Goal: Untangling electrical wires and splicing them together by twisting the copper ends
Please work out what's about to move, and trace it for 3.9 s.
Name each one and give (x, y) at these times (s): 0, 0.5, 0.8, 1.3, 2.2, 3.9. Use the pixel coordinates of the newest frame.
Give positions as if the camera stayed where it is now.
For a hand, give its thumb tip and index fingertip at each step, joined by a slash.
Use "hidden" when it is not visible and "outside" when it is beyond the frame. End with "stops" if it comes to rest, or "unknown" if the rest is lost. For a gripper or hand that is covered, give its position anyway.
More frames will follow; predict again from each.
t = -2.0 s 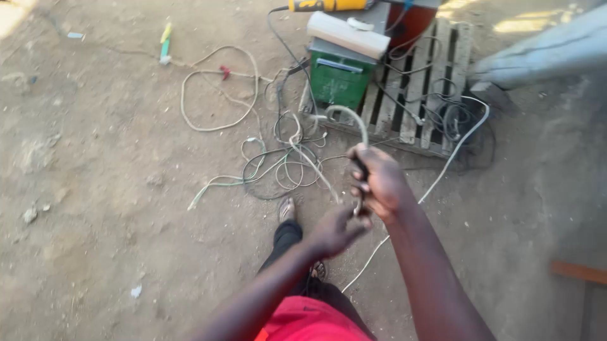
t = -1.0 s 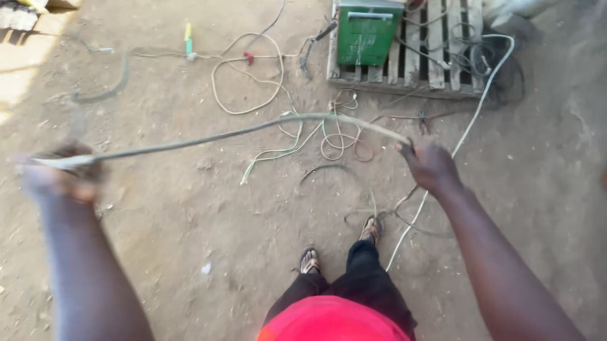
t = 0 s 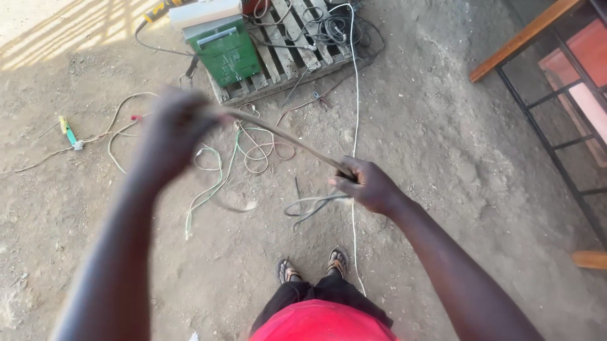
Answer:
dark grey electrical cable: (303, 147) (311, 97) (364, 54) (367, 88) (298, 145) (348, 138)
left hand: (220, 115)/(207, 115) (47, 91)/(55, 95) (305, 134)/(275, 83) (308, 80)/(301, 81) unknown
right hand: (334, 184)/(337, 184) (433, 135)/(435, 139) (413, 87)/(420, 94) (410, 140)/(398, 108) (505, 54)/(508, 68) (545, 59)/(542, 57)

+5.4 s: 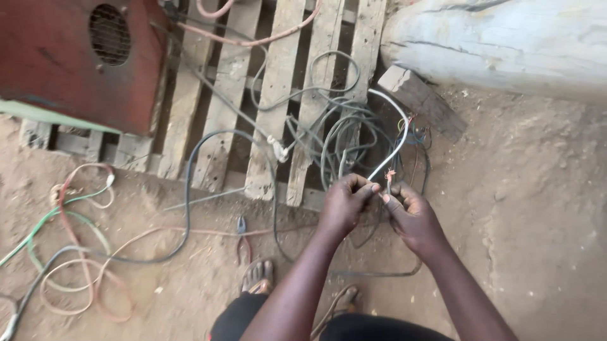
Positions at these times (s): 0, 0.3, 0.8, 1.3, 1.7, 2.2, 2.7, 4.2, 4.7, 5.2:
dark grey electrical cable: (365, 275) (400, 240) (424, 221) (421, 225) (419, 224) (418, 225) (421, 225) (418, 230) (413, 219) (406, 208)
white electrical cable: (391, 157) (397, 110) (388, 92) (388, 94) (374, 165) (389, 98) (391, 97) (394, 99) (370, 159) (377, 150)
left hand: (379, 185)/(376, 186) (411, 142)/(408, 153) (411, 124)/(407, 119) (417, 123)/(404, 119) (438, 156)/(448, 140) (436, 143)/(428, 146) (442, 147)/(438, 143) (439, 145)/(428, 154) (417, 133)/(415, 135) (405, 113)/(405, 116)
right hand: (387, 198)/(383, 198) (421, 166)/(420, 164) (440, 162)/(442, 160) (440, 161)/(439, 158) (436, 159)/(432, 158) (434, 158)/(429, 155) (446, 163)/(440, 160) (435, 166)/(430, 164) (425, 147)/(428, 143) (420, 126)/(419, 124)

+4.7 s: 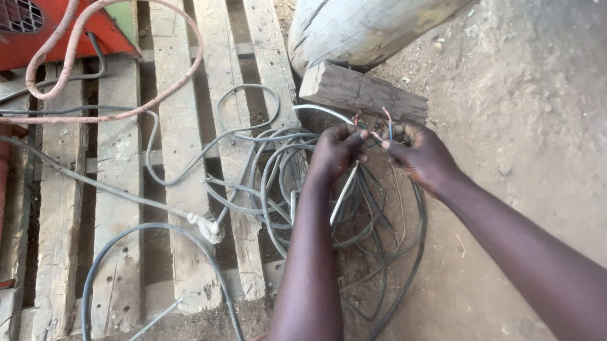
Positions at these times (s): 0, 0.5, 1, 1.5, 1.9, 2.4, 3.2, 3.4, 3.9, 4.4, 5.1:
dark grey electrical cable: (420, 248) (404, 235) (411, 232) (408, 234) (406, 226) (405, 227) (405, 230) (403, 230) (404, 227) (404, 225) (408, 233)
white electrical cable: (343, 189) (350, 174) (355, 172) (322, 113) (314, 113) (358, 162) (360, 165) (358, 167) (319, 104) (323, 108) (325, 108)
left hand: (368, 134)/(367, 137) (344, 117)/(347, 122) (350, 123)/(353, 127) (352, 121)/(352, 124) (359, 121)/(356, 119) (359, 113)/(355, 119) (350, 111)/(357, 119) (346, 116)/(342, 112) (347, 120)/(349, 110) (354, 119)/(351, 113) (369, 118)/(364, 116)
right hand: (385, 144)/(387, 138) (366, 123)/(364, 121) (358, 133)/(357, 128) (360, 131)/(361, 125) (369, 121)/(367, 115) (368, 120)/(367, 116) (365, 126)/(364, 121) (366, 125)/(366, 121) (368, 121)/(367, 118) (367, 123)/(367, 120) (375, 143)/(366, 125)

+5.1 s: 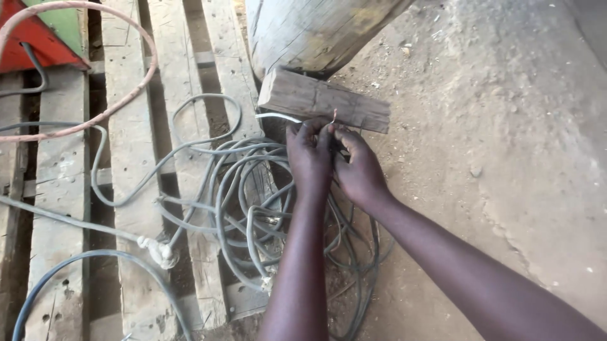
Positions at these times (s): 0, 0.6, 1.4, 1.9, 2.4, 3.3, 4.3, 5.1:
dark grey electrical cable: (375, 246) (375, 235) (375, 240) (376, 243) (376, 244) (375, 247) (373, 248) (333, 162)
white electrical cable: (283, 117) (274, 114) (275, 113) (276, 116) (312, 190) (276, 117) (275, 116) (269, 111)
left hand: (329, 126)/(324, 123) (332, 135)/(329, 132) (332, 128)/(326, 133) (332, 128)/(325, 133) (331, 136)/(325, 143) (326, 133)/(322, 127) (328, 130)/(328, 130) (332, 125)/(327, 127)
right hand: (336, 152)/(326, 134) (348, 130)/(348, 122) (346, 129)/(354, 122) (343, 137)/(352, 133) (345, 138)/(353, 133) (339, 138)/(337, 129) (338, 157)/(330, 141) (338, 138)/(327, 129)

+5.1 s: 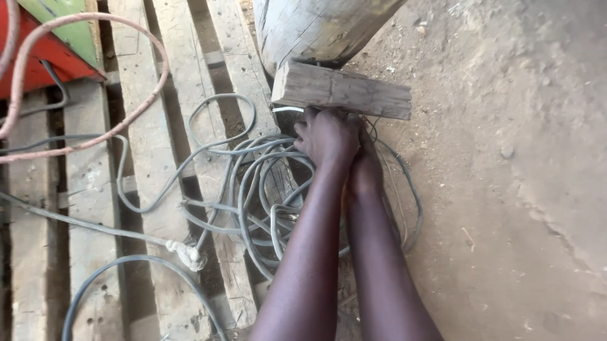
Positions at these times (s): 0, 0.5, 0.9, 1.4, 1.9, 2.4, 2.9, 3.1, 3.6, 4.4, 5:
dark grey electrical cable: (358, 156) (411, 246) (409, 245) (415, 241) (419, 243) (412, 244) (365, 136) (369, 198) (361, 195) (374, 195) (405, 226)
white electrical cable: (289, 109) (315, 244) (308, 234) (314, 232) (322, 229) (320, 238) (324, 234) (324, 235) (322, 231) (300, 111) (301, 112)
left hand: (356, 118)/(349, 120) (352, 115)/(331, 122) (349, 112)/(336, 111) (331, 132)/(332, 123) (350, 128)/(352, 124) (355, 120)/(358, 123) (357, 120)/(361, 121) (358, 118)/(363, 120) (358, 112)/(357, 113) (352, 139)/(345, 134) (351, 138)/(347, 140)
right hand: (361, 130)/(349, 122) (348, 133)/(352, 144) (345, 126)/(348, 132) (346, 128)/(341, 130) (359, 141)/(358, 136) (371, 144)/(367, 137) (351, 127)/(352, 116) (349, 129)/(349, 121) (356, 130)/(357, 123) (359, 143)/(349, 128) (360, 138)/(359, 130)

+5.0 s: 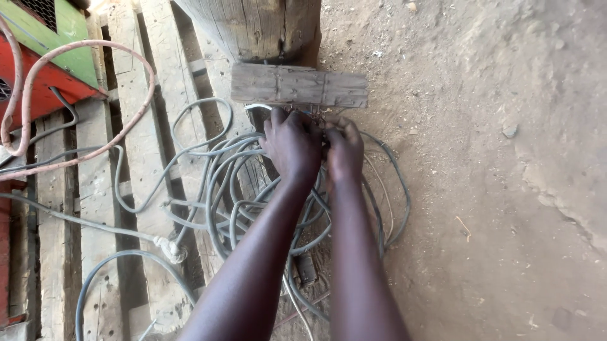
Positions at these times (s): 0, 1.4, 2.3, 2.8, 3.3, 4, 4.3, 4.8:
dark grey electrical cable: (375, 213) (373, 212) (323, 188) (330, 193) (330, 197) stops
white electrical cable: (258, 106) (282, 225) (280, 248) (278, 243) (260, 103) (283, 264) (282, 260) (287, 282)
left hand: (311, 127)/(308, 130) (311, 118)/(309, 117) (308, 122)/(305, 119) (312, 117)/(311, 117) (320, 116)/(309, 115) (311, 115)/(311, 115) stops
right hand: (327, 126)/(327, 118) (310, 122)/(310, 124) (319, 122)/(322, 126) (330, 123)/(324, 118) (337, 120)/(333, 116) (331, 124)/(331, 127) stops

